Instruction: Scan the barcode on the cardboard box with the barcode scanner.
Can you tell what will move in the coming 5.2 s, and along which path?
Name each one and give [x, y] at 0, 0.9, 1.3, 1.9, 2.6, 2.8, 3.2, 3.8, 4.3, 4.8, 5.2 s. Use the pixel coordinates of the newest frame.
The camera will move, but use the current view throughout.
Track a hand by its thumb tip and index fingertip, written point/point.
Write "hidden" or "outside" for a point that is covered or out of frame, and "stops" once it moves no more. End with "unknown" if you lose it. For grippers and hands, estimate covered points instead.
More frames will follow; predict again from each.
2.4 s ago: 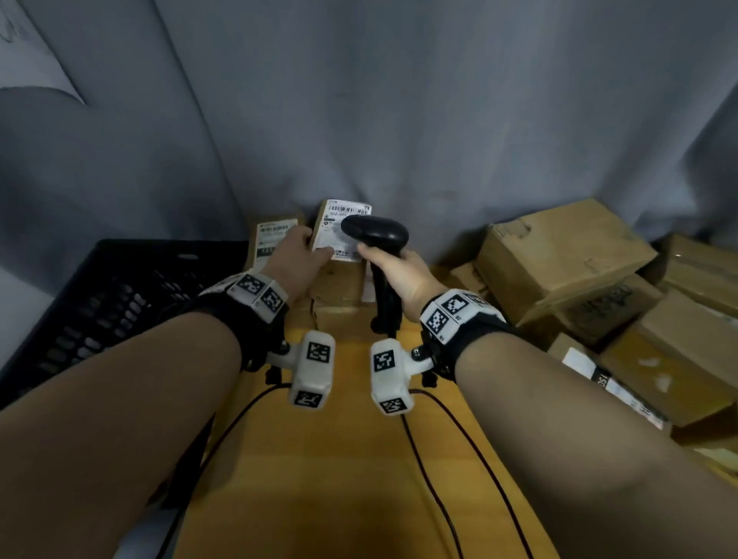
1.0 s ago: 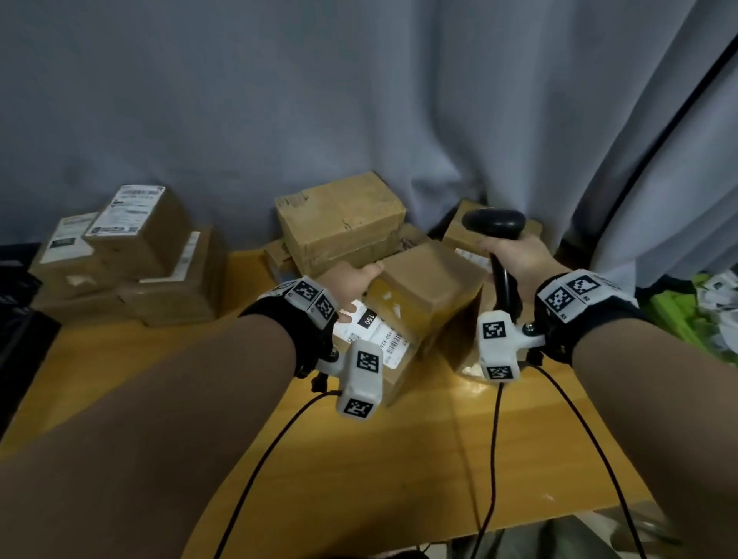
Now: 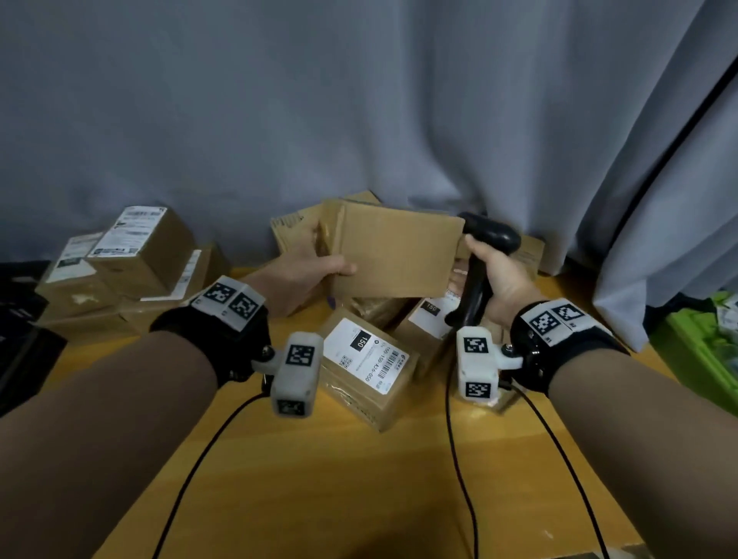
black barcode scanner: [482, 256] [437, 232] [437, 220] [424, 225] [424, 176] [417, 156] [408, 155] [412, 142] [286, 258] [273, 299] [262, 297]
small cardboard box labeled 102: [392, 250] [342, 220] [333, 221] [352, 261] [339, 216] [339, 214] [339, 218] [335, 217] [194, 249] [209, 279] [214, 260]
left hand: [354, 271]/[346, 233] [293, 191]/[285, 208] [304, 232]/[278, 189] [328, 237]/[319, 216] [335, 233]/[306, 205] [335, 229]/[297, 201] [339, 235]/[302, 207] [328, 228]/[290, 212] [164, 245]/[184, 261] [216, 298]/[210, 295] [230, 299]/[212, 289]
right hand: [458, 240]/[453, 251] [414, 202]/[408, 220] [401, 201]/[409, 206] [383, 231]/[390, 218] [397, 187]/[399, 196] [375, 150]/[388, 175] [381, 172]/[388, 185] [379, 151]/[381, 160] [250, 264]/[258, 259] [250, 304]/[265, 297] [244, 304]/[260, 297]

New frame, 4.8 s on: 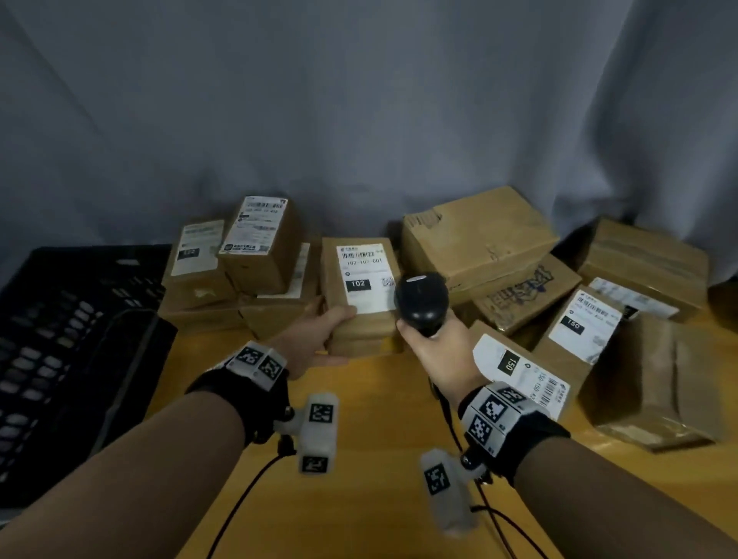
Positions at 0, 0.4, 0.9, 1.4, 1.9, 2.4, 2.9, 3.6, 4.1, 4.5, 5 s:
black barcode scanner: [423, 315] [395, 306] [399, 299] [413, 293] [401, 294] [572, 272] [679, 279] [693, 258] [663, 321] [647, 315] [645, 246]
small cardboard box labeled 102: [362, 290] [348, 263] [359, 267] [360, 268] [353, 269] stops
large cardboard box labeled 150: [479, 243] [479, 243] [479, 243] [479, 243] [479, 243] [496, 241] [510, 248] [552, 263] [553, 318] [534, 322] [550, 320]
left hand: [358, 308]/[340, 300] [358, 305]/[330, 289] [368, 314]/[329, 264] [368, 302]/[359, 268] [348, 300]/[359, 289] [489, 237]/[455, 271] [502, 254]/[449, 266] [485, 249]/[465, 261] [475, 284]/[466, 293] [467, 287]/[425, 284] [449, 276]/[431, 275]
right hand: [400, 319]/[411, 310] [378, 313]/[391, 305] [381, 304]/[393, 298] [396, 300]/[412, 289] [385, 306]/[393, 291] [543, 269]/[545, 275] [644, 259]/[648, 269] [669, 227]/[651, 243] [615, 319]/[608, 321] [614, 323]/[602, 330] [604, 256]/[623, 273]

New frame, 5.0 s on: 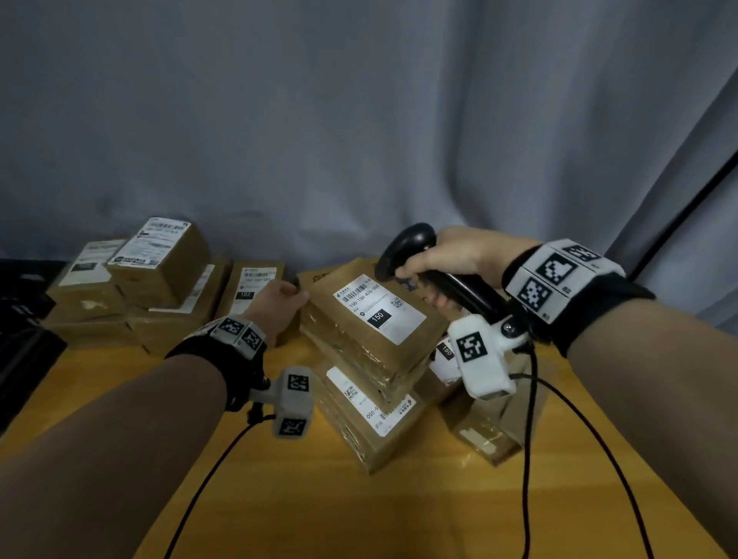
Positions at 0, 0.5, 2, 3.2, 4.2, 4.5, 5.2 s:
black barcode scanner: [427, 265] [383, 264] [425, 318] [173, 373] [267, 348] [391, 350] [400, 355]
large cardboard box labeled 150: [371, 326] [362, 331] [365, 335] [55, 407] [34, 388] stops
medium cardboard box labeled 150: [369, 413] [369, 413] [369, 413] [369, 413] [369, 413] [369, 413] [313, 387]
left hand: [308, 291]/[299, 292] [289, 270]/[286, 273] [336, 295]/[323, 290] [103, 437]/[119, 376] [204, 361]/[218, 339] [321, 369]/[322, 339] [305, 378]/[284, 357]
right hand: [396, 271]/[418, 286] [362, 274]/[381, 280] [395, 325]/[407, 309] [140, 379]/[167, 368] [248, 353]/[260, 352] [371, 357]/[381, 350] [378, 357]/[381, 360]

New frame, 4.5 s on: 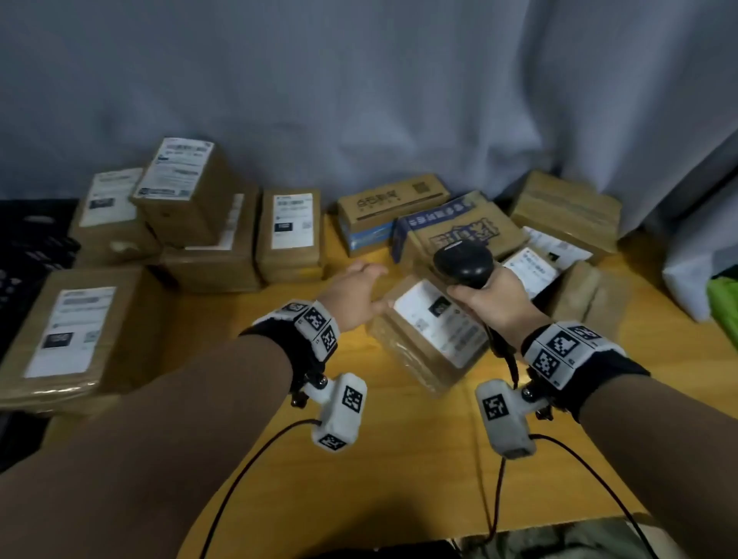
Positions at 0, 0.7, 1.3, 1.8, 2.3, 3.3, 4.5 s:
black barcode scanner: [469, 278] [475, 283] [455, 261] [449, 237] [449, 250] [409, 298] [332, 296]
medium cardboard box labeled 150: [432, 331] [387, 321] [416, 306] [420, 310] [420, 310] [358, 325] [174, 310]
left hand: [394, 302]/[386, 270] [372, 312]/[344, 291] [386, 304]/[357, 297] [329, 289]/[315, 291] [332, 290]/[319, 291] [368, 326]/[314, 305] [231, 305]/[196, 269]
right hand: [448, 286]/[455, 279] [452, 286]/[454, 289] [432, 267]/[439, 269] [421, 243]/[434, 256] [418, 257]/[433, 271] [386, 310]/[388, 301] [308, 303]/[325, 287]

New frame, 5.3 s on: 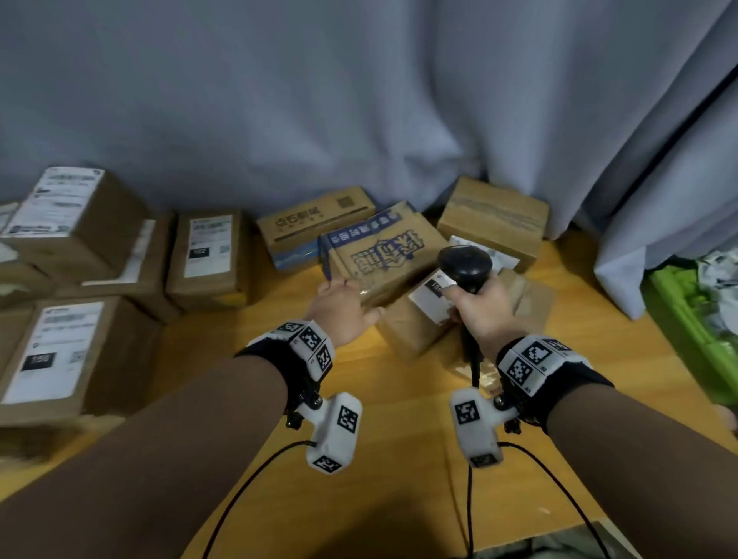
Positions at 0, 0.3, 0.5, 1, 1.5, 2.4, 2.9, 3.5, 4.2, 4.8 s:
black barcode scanner: [466, 284] [490, 278] [494, 281] [493, 275] [404, 286] [380, 247] [338, 217] [341, 226] [347, 272] [295, 343]
narrow cardboard box labeled 150: [423, 309] [441, 300] [444, 300] [416, 297] [354, 258] [292, 256] [279, 266] [269, 275] [267, 298] [175, 379]
left hand: [383, 308]/[357, 280] [435, 320]/[406, 283] [434, 346]/[406, 288] [396, 341]/[370, 282] [340, 315]/[293, 260] [279, 262]/[277, 268] [276, 269]/[263, 274] [270, 278]/[249, 280] [265, 296]/[256, 292] [178, 369]/[147, 345]
right hand: [443, 286]/[454, 275] [470, 268]/[473, 276] [475, 273]/[477, 283] [456, 256]/[469, 265] [357, 263]/[397, 259] [338, 239]/[349, 241] [303, 221]/[310, 238] [305, 226]/[318, 250] [310, 274]/[316, 280] [268, 349]/[274, 354]

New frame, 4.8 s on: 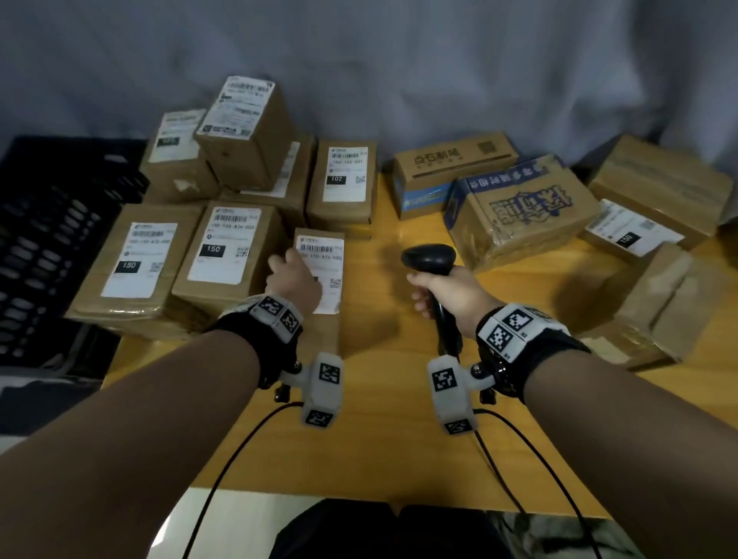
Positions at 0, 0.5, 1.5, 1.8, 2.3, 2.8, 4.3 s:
black barcode scanner: [434, 277] [421, 277] [643, 199] [614, 187] [571, 240] [573, 231] [523, 258]
narrow cardboard box labeled 150: [318, 288] [301, 266] [306, 257] stops
cardboard box with blue printing: [521, 211] [521, 211] [507, 218] [493, 221] [450, 257] [443, 249] [447, 266]
left hand: [319, 281]/[292, 255] [319, 289]/[327, 248] [523, 205]/[474, 204] [497, 227]/[472, 231] [420, 261]/[404, 247] [399, 188]/[391, 227] [427, 271]/[415, 266]
right hand: [407, 276]/[410, 284] [396, 278]/[401, 285] [612, 195]/[620, 200] [589, 180]/[596, 186] [541, 255]/[545, 251] [543, 210]/[543, 221] [499, 264]/[508, 258]

